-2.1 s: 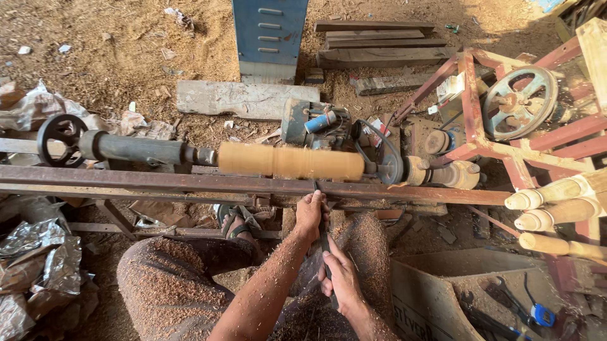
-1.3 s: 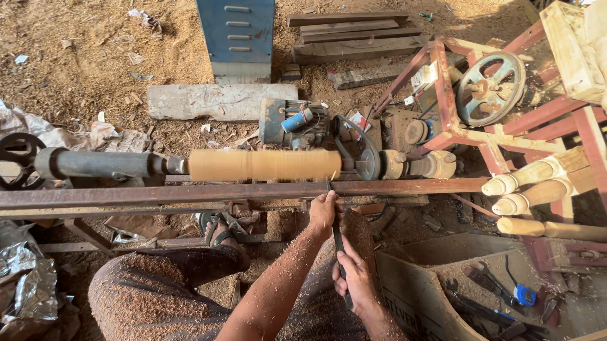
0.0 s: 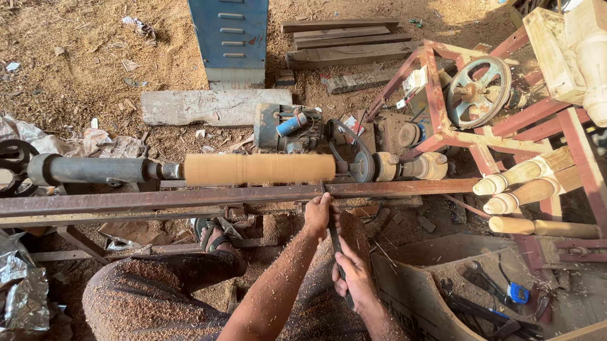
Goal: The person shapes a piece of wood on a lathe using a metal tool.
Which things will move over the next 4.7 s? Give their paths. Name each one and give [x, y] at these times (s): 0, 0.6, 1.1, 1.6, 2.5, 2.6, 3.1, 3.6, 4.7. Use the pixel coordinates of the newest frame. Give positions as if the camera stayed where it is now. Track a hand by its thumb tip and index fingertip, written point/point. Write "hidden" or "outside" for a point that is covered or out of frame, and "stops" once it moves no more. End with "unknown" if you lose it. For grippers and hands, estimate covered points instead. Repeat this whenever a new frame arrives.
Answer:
long flat metal chisel: [336, 243] [343, 243] [342, 243] [342, 243] [350, 243] [350, 244] [338, 243] stops
right hand: [339, 255]/[339, 236] [345, 255]/[346, 235] [345, 256]/[346, 237] [345, 255]/[347, 237] [355, 257]/[355, 237] [354, 256]/[352, 236] [339, 258]/[342, 238] [348, 255]/[349, 236] [342, 259]/[346, 239]

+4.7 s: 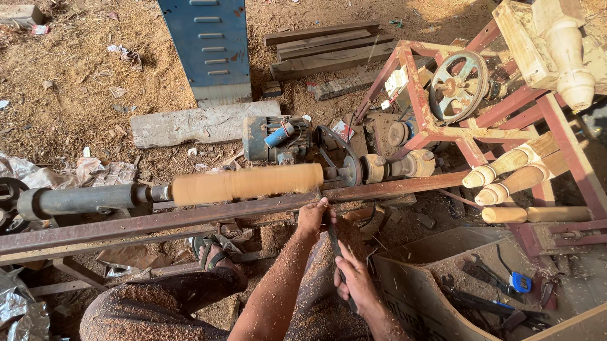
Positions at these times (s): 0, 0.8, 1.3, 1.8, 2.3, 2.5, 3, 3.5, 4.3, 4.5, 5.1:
long flat metal chisel: [337, 248] [324, 245] [324, 246] [324, 248] [321, 248] [318, 249] [316, 250] [316, 251] [309, 251] stops
left hand: [325, 199]/[329, 206] [313, 197]/[316, 204] [312, 197]/[316, 205] [317, 199]/[320, 206] [313, 196]/[316, 205] [309, 199]/[311, 206] [306, 199]/[309, 206] [309, 200]/[312, 207] [302, 201]/[305, 208] stops
right hand: [339, 261]/[341, 241] [327, 259]/[329, 238] [327, 259]/[328, 240] [326, 261]/[328, 242] [323, 260]/[324, 240] [319, 261]/[322, 240] [317, 261]/[319, 241] [318, 263]/[321, 243] [311, 265]/[313, 243] stops

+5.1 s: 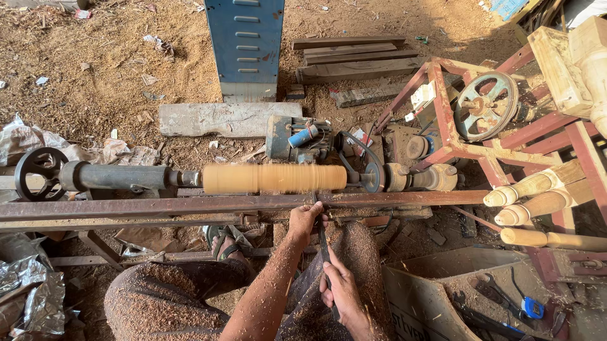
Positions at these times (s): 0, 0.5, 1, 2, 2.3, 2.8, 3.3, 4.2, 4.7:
long flat metal chisel: [325, 253] [328, 254] [321, 255] [310, 255] [305, 254] [298, 253] [293, 252] [297, 254] [305, 253]
left hand: [320, 203]/[323, 210] [327, 204]/[329, 211] [318, 204]/[320, 210] [303, 203]/[307, 209] [298, 202]/[302, 208] [290, 202]/[294, 208] [284, 200]/[288, 207] [288, 200]/[291, 208] [298, 200]/[301, 208]
right hand: [327, 266]/[330, 246] [328, 266]/[332, 248] [323, 267]/[327, 248] [311, 267]/[317, 248] [306, 267]/[312, 247] [298, 266]/[302, 246] [292, 265]/[297, 244] [297, 266]/[301, 245] [306, 265]/[310, 246]

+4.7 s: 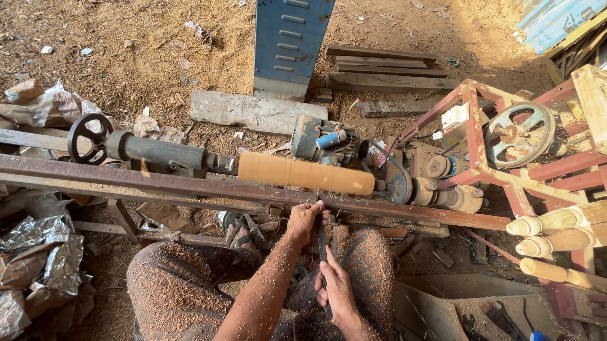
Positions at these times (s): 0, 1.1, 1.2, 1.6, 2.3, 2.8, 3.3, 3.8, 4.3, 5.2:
long flat metal chisel: [322, 254] [336, 257] [336, 257] [339, 256] [345, 259] [349, 260] [351, 260] [353, 260] [362, 259] [370, 258]
left hand: [321, 202]/[322, 209] [334, 207]/[335, 213] [336, 207]/[336, 214] [338, 206]/[340, 212] [346, 210]/[347, 216] [351, 209]/[351, 217] [354, 210]/[354, 218] [359, 211]/[360, 219] stops
right hand: [324, 266]/[328, 248] [337, 270]/[340, 252] [338, 270]/[341, 251] [342, 269]/[344, 250] [347, 272]/[351, 255] [351, 271]/[353, 253] [353, 272]/[356, 254] [353, 274]/[357, 255] [363, 270]/[367, 253] [375, 270]/[376, 252]

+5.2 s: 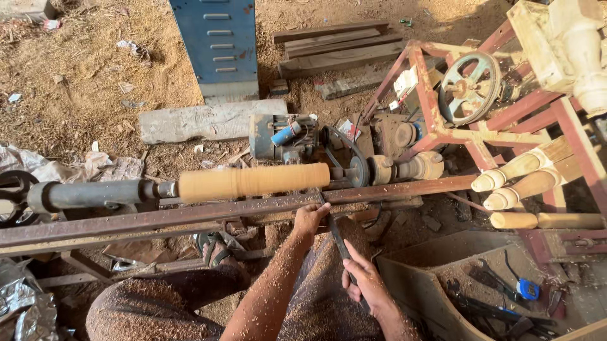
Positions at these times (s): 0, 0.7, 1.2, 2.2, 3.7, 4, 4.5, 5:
long flat metal chisel: [342, 248] [345, 247] [356, 228] [343, 247] stops
right hand: [346, 261]/[347, 241] [349, 261]/[349, 240] [369, 243]/[359, 225] [348, 263]/[347, 244] [340, 262]/[342, 242] [347, 263]/[348, 242] [344, 261]/[346, 241] [340, 261]/[343, 241]

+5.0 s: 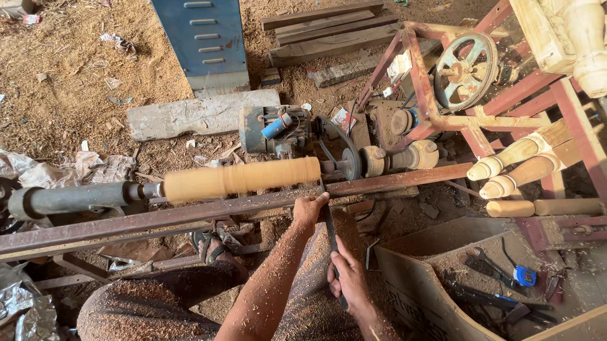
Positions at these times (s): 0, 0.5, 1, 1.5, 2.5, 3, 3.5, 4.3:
long flat metal chisel: [333, 242] [332, 244] [327, 246] [321, 246] [302, 248] [290, 250] [276, 250] [260, 251]
left hand: [327, 194]/[327, 203] [323, 196]/[324, 204] [317, 196]/[319, 205] [309, 197]/[311, 207] [289, 200]/[292, 207] [277, 201]/[279, 209] [264, 201]/[267, 208] [246, 202]/[250, 209]
right hand: [334, 256]/[337, 236] [335, 257]/[337, 237] [330, 258]/[333, 239] [323, 260]/[325, 240] [304, 265]/[307, 241] [290, 265]/[295, 243] [275, 265]/[279, 243] [259, 268]/[264, 245]

